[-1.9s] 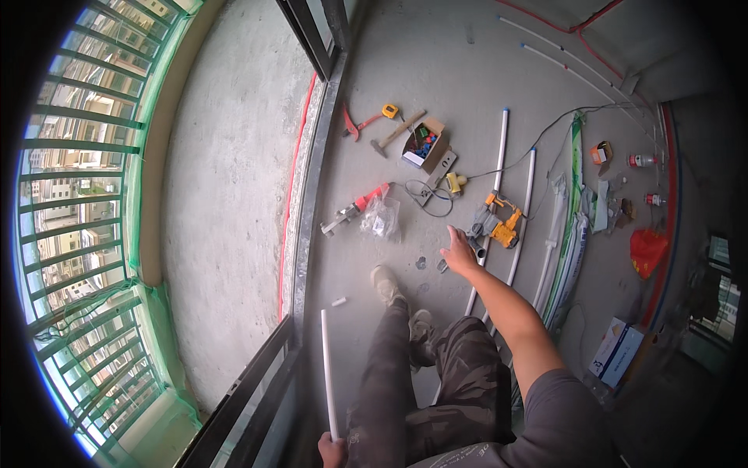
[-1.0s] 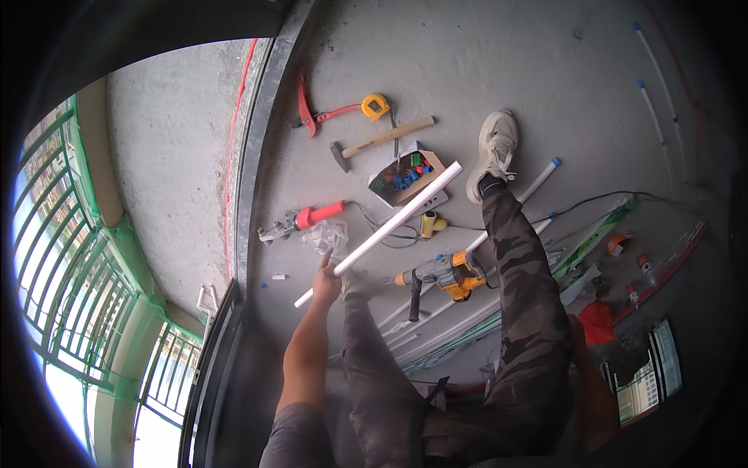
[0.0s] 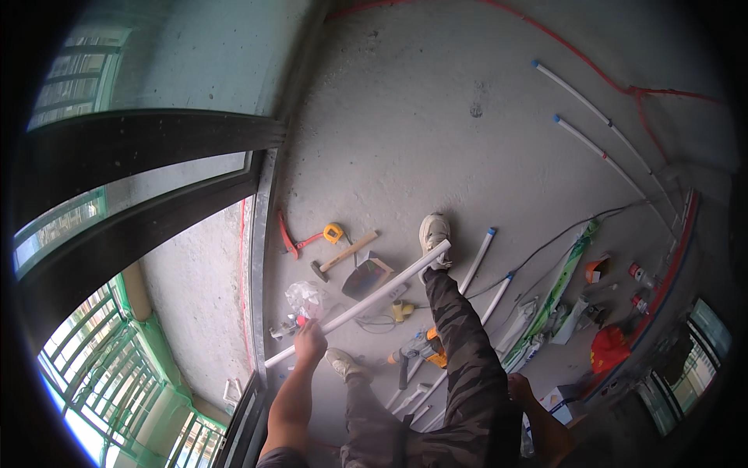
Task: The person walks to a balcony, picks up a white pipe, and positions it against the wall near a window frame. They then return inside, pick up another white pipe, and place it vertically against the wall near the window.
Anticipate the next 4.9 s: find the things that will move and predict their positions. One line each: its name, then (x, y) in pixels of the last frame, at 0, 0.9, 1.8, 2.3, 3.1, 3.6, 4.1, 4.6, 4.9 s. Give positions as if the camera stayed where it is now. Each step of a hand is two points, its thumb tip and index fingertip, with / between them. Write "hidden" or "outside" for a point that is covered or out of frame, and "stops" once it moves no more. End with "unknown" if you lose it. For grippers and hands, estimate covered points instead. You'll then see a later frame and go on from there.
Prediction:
short white pipe: (360, 307) (367, 153) (512, 181) (602, 213) (542, 353) (421, 431) outside outside outside
left hand: (316, 331)/(316, 331) (391, 229)/(383, 237) (607, 226)/(610, 224) (663, 218)/(663, 221) (583, 339)/(596, 334) (439, 429)/(443, 429) outside outside outside
right hand: (503, 383)/(502, 380) outside outside outside (232, 198)/(229, 191) (188, 404)/(184, 402) (278, 436)/(275, 433) outside/(287, 467) outside

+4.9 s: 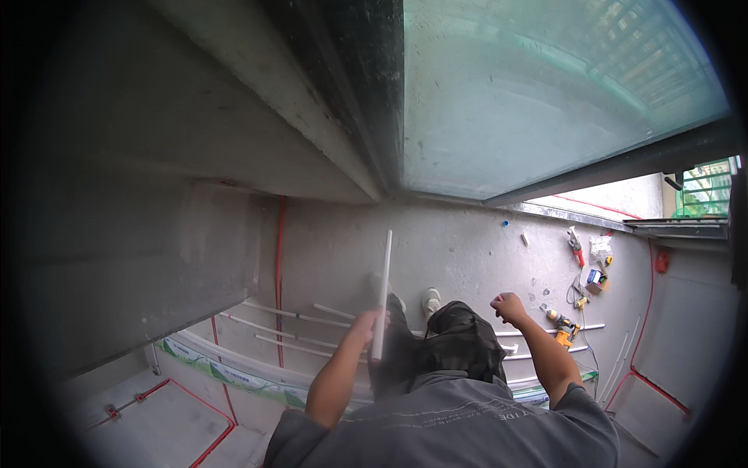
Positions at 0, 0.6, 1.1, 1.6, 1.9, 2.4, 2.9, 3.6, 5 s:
short white pipe: (383, 295) (407, 263) (396, 254) stops
left hand: (380, 306)/(387, 312) (405, 307)/(402, 304) (397, 287)/(390, 285) (398, 281)/(394, 279) (397, 280)/(391, 279) (397, 276)/(391, 264) (397, 273)/(394, 257) stops
right hand: (493, 304)/(495, 308) (405, 249)/(410, 256) (394, 238)/(399, 242) (395, 235)/(400, 239) (395, 236)/(400, 240) (395, 235)/(400, 240) (395, 236)/(400, 241) (394, 236)/(399, 241) (411, 211)/(413, 211)

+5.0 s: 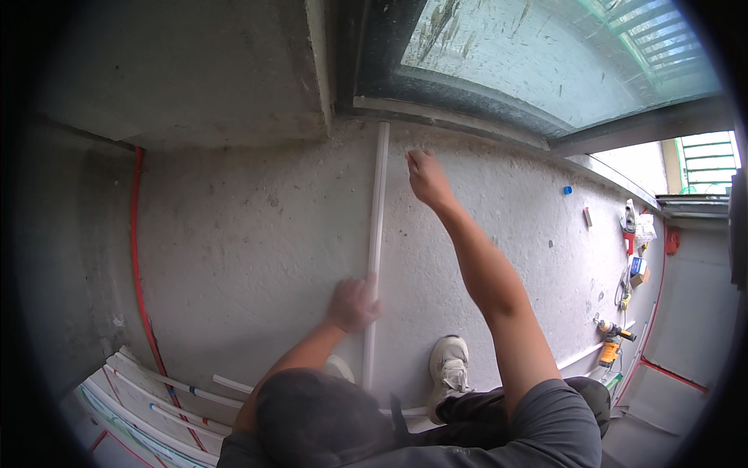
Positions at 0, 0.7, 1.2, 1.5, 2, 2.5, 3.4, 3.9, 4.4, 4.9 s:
small reddish marking chalk: (409, 157) (391, 148) (395, 140) (400, 157) (400, 153) (401, 146) hidden hidden hidden hidden
right hand: (406, 158)/(409, 160) (395, 149)/(394, 152) (397, 142)/(395, 143) (400, 155)/(398, 156) (398, 156)/(397, 159) (398, 150)/(397, 152) (376, 134)/(378, 136) (378, 137)/(381, 137) (374, 159)/(375, 161) (372, 154)/(375, 155)

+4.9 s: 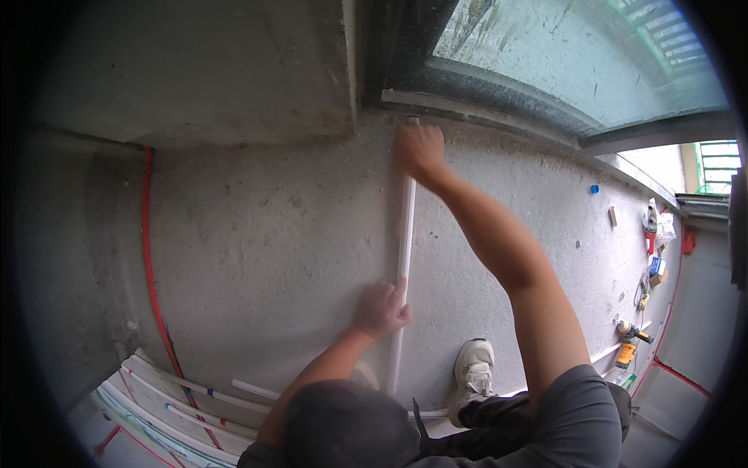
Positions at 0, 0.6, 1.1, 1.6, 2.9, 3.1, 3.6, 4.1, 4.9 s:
short white pipe: (403, 257) (405, 255) (403, 255) (403, 262) (467, 257) stops
small reddish marking chalk: hidden (429, 128) (420, 156) (504, 296) hidden hidden hidden hidden hidden
left hand: (402, 305)/(403, 277) (403, 304)/(404, 278) (401, 303)/(403, 277) (399, 301)/(399, 272) (464, 304)/(450, 287) (468, 300)/(453, 282) (472, 294)/(457, 280) stops
right hand: (401, 150)/(404, 151) (428, 130)/(431, 135) (422, 155)/(428, 163) (508, 304)/(516, 299) (469, 215)/(476, 225) stops

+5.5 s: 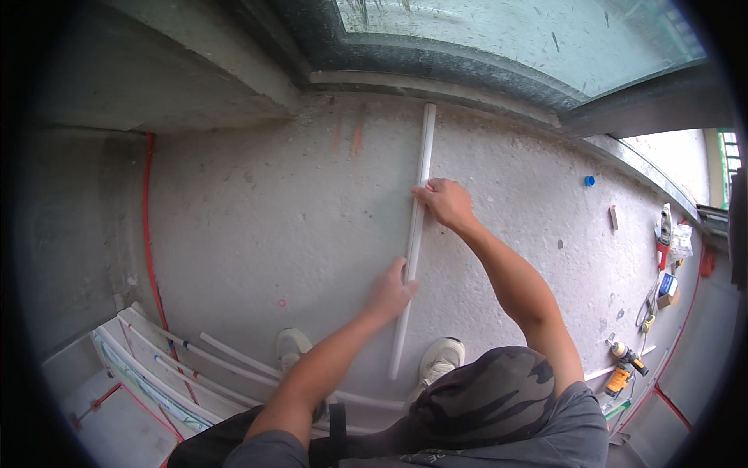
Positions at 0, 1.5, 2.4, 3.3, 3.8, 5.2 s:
small reddish marking chalk: hidden (439, 133) (441, 112) hidden hidden (446, 115)
right hand: (418, 190)/(431, 204) (438, 132)/(443, 137) (446, 119)/(446, 122) (423, 141)/(422, 140) (424, 133)/(424, 131) (452, 125)/(453, 127)

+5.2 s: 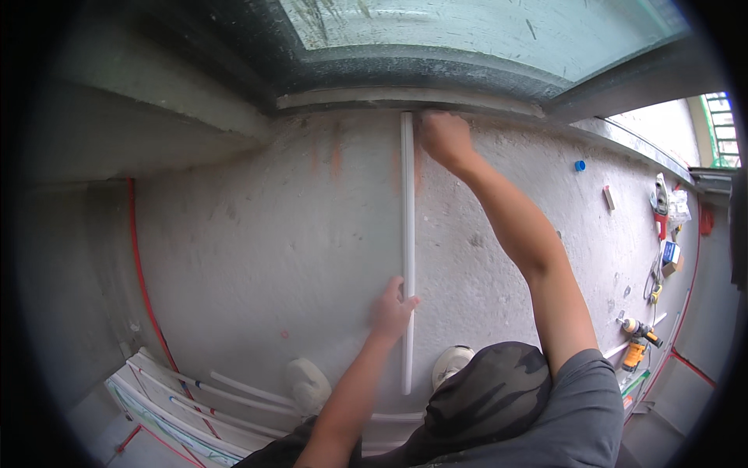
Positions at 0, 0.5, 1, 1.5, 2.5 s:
short white pipe: (409, 253) (409, 253) (411, 255) (411, 253) (412, 298)
small reddish marking chalk: (422, 121) (417, 193) (422, 153) (426, 115) (497, 309)
left hand: (416, 300)/(401, 283) (414, 297)/(399, 282) (417, 298)/(401, 283) (418, 298)/(403, 282) (415, 331)/(398, 308)
right hand: (429, 131)/(431, 132) (416, 187)/(423, 182) (394, 183)/(392, 176) (428, 121)/(432, 122) (499, 310)/(497, 317)

